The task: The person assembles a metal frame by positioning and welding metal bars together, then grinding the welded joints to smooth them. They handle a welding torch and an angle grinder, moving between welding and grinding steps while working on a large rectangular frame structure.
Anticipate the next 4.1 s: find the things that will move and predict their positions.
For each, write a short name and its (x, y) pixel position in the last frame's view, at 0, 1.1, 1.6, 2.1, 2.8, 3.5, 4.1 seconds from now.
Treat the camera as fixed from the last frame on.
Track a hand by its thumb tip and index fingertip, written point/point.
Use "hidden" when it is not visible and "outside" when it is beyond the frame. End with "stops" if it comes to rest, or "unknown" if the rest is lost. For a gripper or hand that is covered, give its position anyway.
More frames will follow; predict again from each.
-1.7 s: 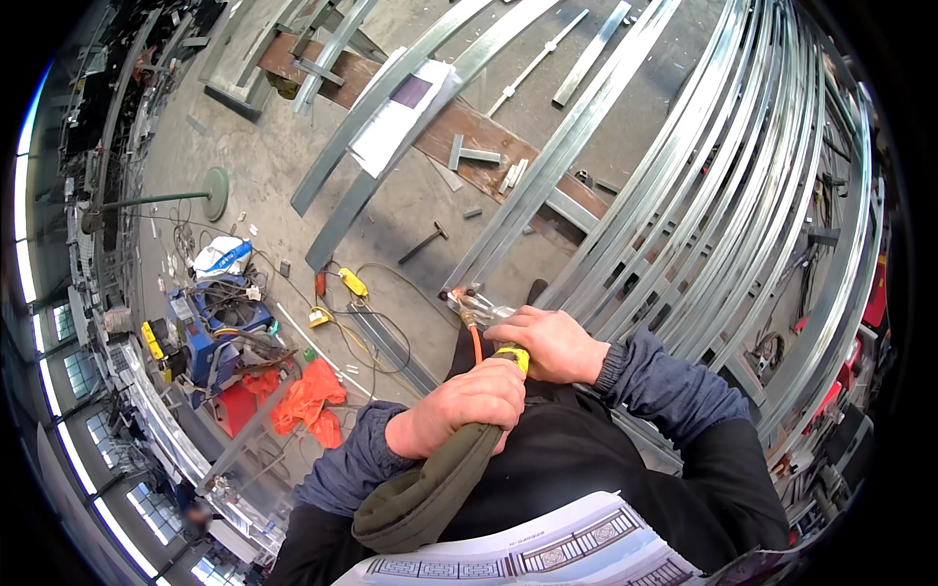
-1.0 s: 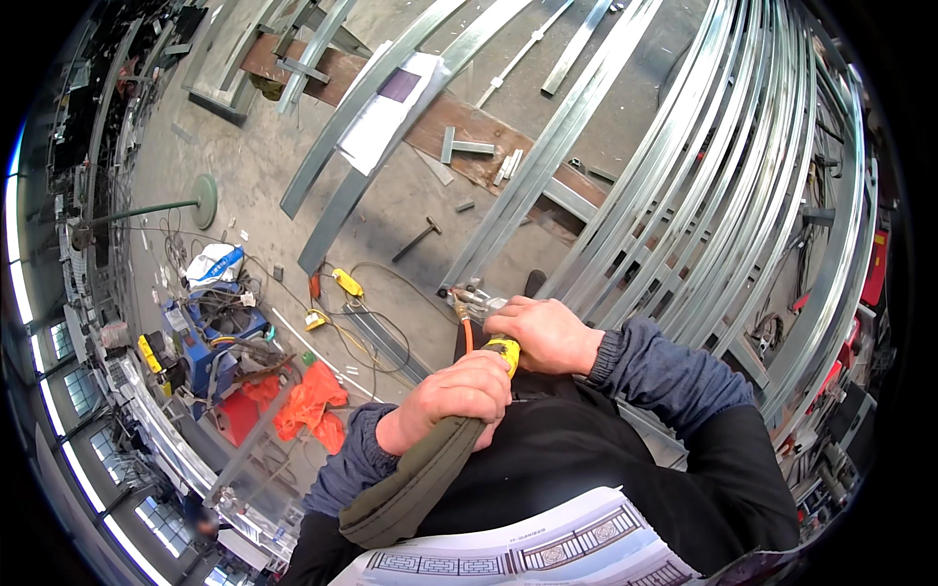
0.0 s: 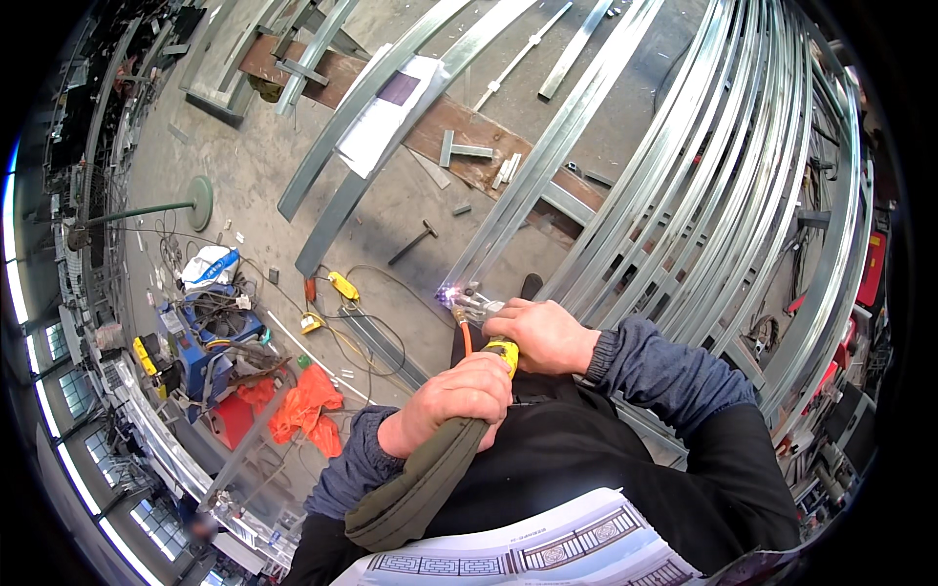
welding torch with yellow handle and sleeved hose: (495, 335) (499, 336) (501, 340) (529, 356) (551, 413) (614, 500) (685, 505)
left hand: (503, 415)/(499, 417) (508, 415)/(502, 421) (511, 416)/(506, 426) (534, 459)/(537, 459) (494, 497)/(504, 497) (528, 544)/(534, 549) (633, 522)/(661, 513)
right hand: (509, 356)/(493, 335) (510, 357)/(493, 337) (511, 359)/(495, 339) (535, 369)/(517, 341) (554, 407)/(575, 367) (635, 477)/(631, 448) (705, 502)/(707, 483)

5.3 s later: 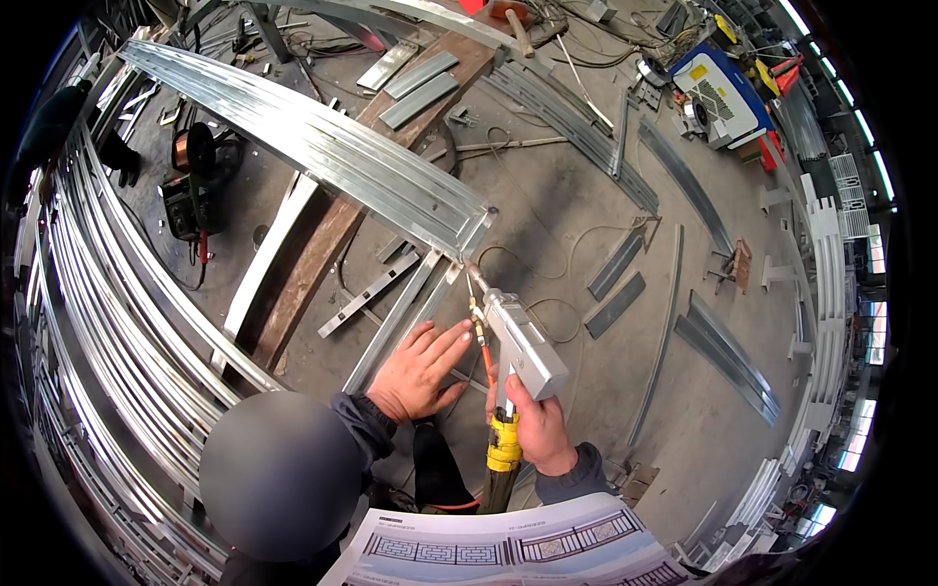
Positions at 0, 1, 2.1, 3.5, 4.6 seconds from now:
welding torch with yellow handle and sleeved hose: (510, 393) (502, 388) (498, 390) (346, 346) (361, 344)
left hand: (462, 391)/(473, 336) (462, 398)/(481, 345) (462, 398)/(482, 345) (423, 535)/(412, 488) outside
right hand: (510, 380)/(493, 373) (500, 379)/(489, 374) (497, 378)/(486, 373) (357, 379)/(371, 359) (333, 326)/(336, 332)

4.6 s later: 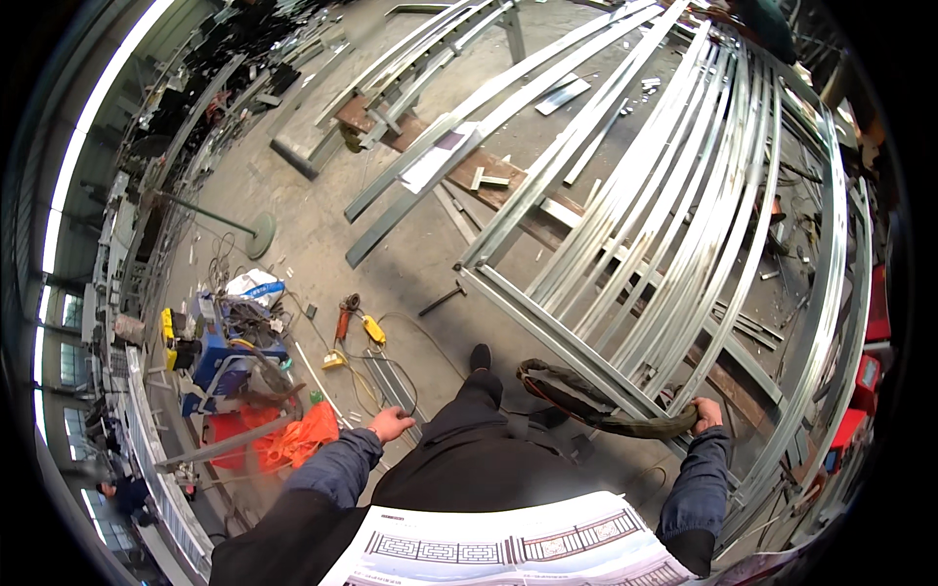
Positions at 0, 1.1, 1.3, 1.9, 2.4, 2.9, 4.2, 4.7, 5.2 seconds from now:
orange angle grinder: (346, 318) (346, 318) (346, 318) (346, 318) (346, 318) (346, 318) (352, 311) (317, 361) (487, 342)
left hand: (416, 418)/(409, 414) (402, 321)/(402, 313) (399, 331)/(399, 319) (400, 405)/(396, 399) (374, 391)/(375, 390) (356, 331)/(356, 331) (351, 323)/(342, 322) (320, 366)/(310, 363) (448, 403)/(453, 337)
right hand: (695, 400)/(690, 400) (603, 426)/(618, 421) (557, 408)/(566, 399) (495, 331)/(492, 327) (379, 334)/(381, 334) (347, 372)/(350, 372) (367, 368)/(367, 369) (362, 386)/(361, 378) (471, 349)/(482, 328)

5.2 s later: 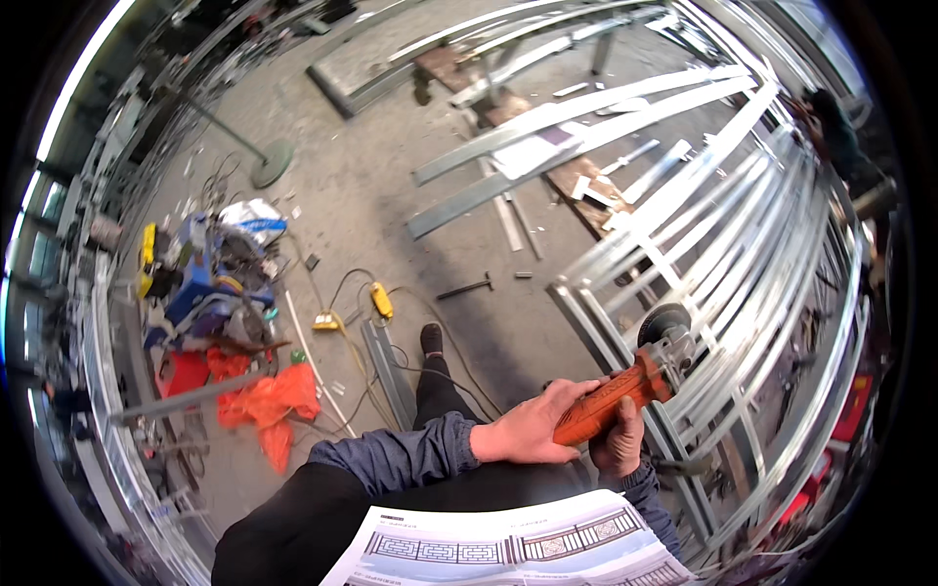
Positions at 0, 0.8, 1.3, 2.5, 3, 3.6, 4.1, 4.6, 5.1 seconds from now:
orange angle grinder: (623, 391) (657, 551) (673, 577) (680, 560) (681, 562) (685, 562) (681, 564) (661, 569) (665, 545)
left hand: (569, 449)/(594, 383) (625, 547)/(654, 556) (658, 577)/(675, 560) (701, 554)/(680, 562) (702, 555)/(682, 564) (704, 556)/(684, 567) (701, 557)/(682, 568) (681, 564)/(660, 571) (675, 552)/(667, 546)
right hand: (622, 401)/(614, 374) (671, 562)/(672, 543) (690, 576)/(682, 577) (694, 556)/(684, 563) (693, 558)/(684, 565) (693, 560)/(686, 568) (692, 561)/(686, 568) (674, 567)/(664, 574) (673, 544)/(668, 543)

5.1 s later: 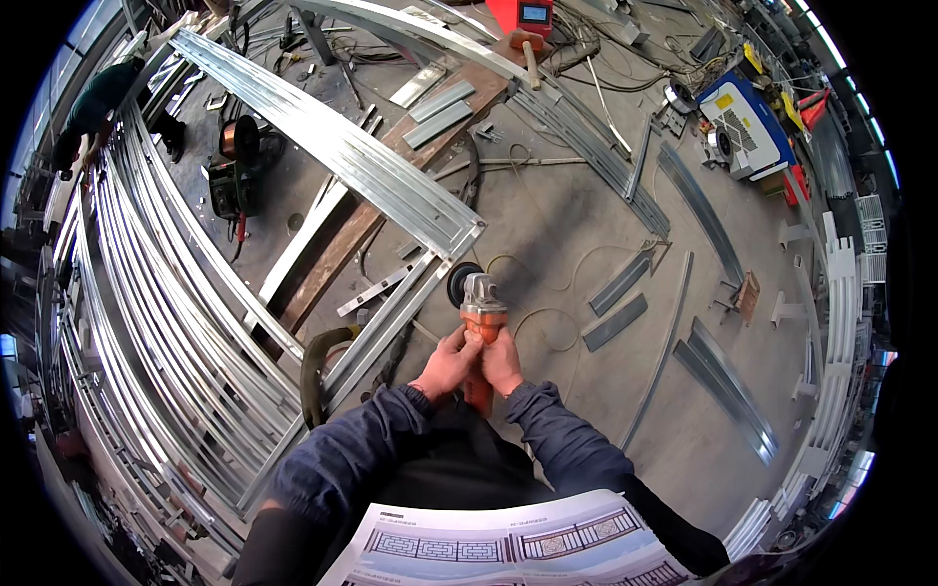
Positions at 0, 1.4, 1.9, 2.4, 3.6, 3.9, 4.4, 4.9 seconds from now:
orange angle grinder: (481, 328) (498, 289) (489, 290) (485, 288) (515, 344) (500, 350) (491, 357) (501, 366)
left hand: (477, 336)/(479, 332) (485, 279)/(504, 287) (475, 279)/(495, 289) (471, 276)/(490, 286) (497, 397)/(484, 356) (482, 418)/(484, 363) (436, 430)/(434, 390) (365, 480)/(364, 470)
right hand: (469, 332)/(479, 323) (486, 297)/(510, 286) (477, 300)/(503, 284) (473, 297)/(497, 284) (530, 313)/(521, 317) (520, 314)/(501, 328) (509, 325)/(490, 329) (528, 342)/(503, 339)

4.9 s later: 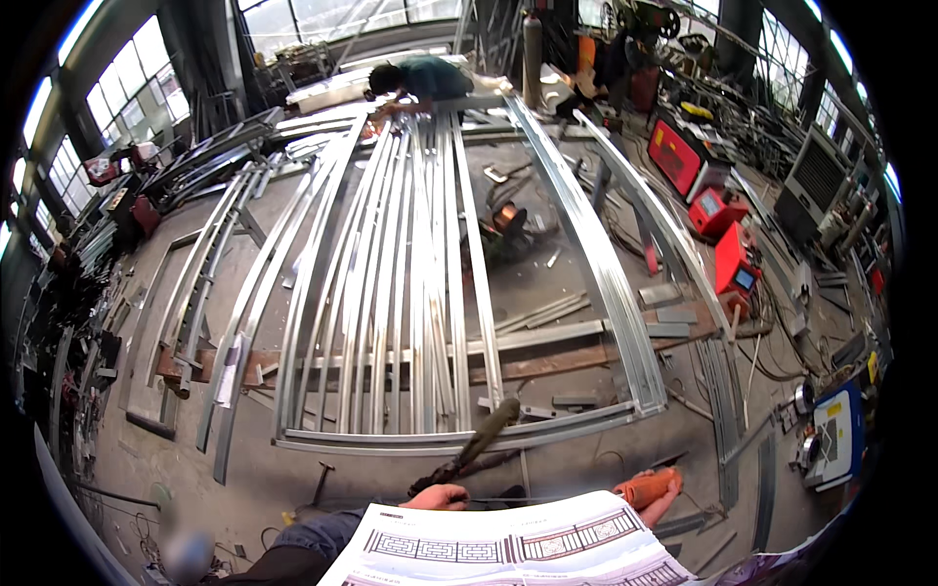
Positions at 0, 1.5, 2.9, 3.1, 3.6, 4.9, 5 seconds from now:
orange angle grinder: (645, 488) (247, 481) (198, 530) (198, 533) (201, 523) (210, 516) (210, 516)
right hand: (674, 479)/(658, 472) (225, 457)/(229, 477) (259, 478)/(272, 481) (263, 482)/(274, 485) (254, 467)/(265, 468) (71, 438)/(64, 414) (56, 436)/(58, 430)

